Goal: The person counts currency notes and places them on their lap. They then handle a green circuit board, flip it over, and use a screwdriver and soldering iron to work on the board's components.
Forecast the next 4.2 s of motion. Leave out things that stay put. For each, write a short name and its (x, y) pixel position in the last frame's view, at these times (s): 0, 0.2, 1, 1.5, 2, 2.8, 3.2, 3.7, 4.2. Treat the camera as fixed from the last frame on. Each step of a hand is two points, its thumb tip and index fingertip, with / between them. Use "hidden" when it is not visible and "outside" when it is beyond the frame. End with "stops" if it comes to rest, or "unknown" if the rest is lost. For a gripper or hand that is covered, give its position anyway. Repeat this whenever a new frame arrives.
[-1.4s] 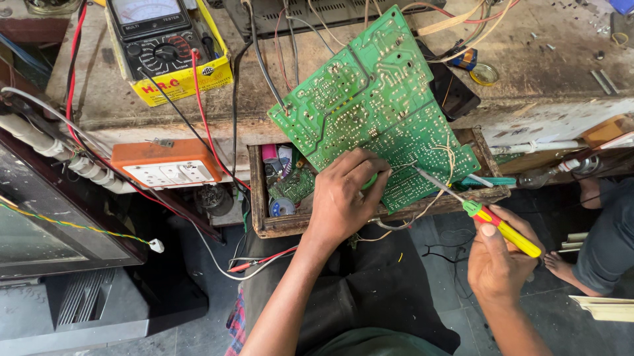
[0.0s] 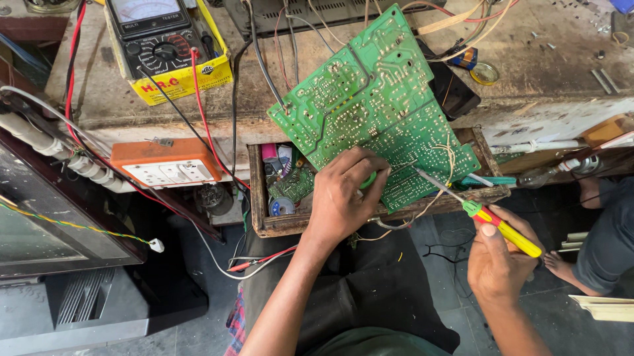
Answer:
yellow and red soldering iron: (485, 216) (485, 216) (485, 215) (486, 217) (488, 216) (500, 215) (500, 180) (482, 148) (480, 147)
right hand: (488, 227)/(493, 212) (487, 227)/(491, 211) (487, 228)/(490, 212) (487, 228)/(493, 213) (491, 226)/(496, 213) (504, 227)/(507, 213) (500, 195)/(509, 180) (480, 159)/(493, 144) (477, 162)/(490, 145)

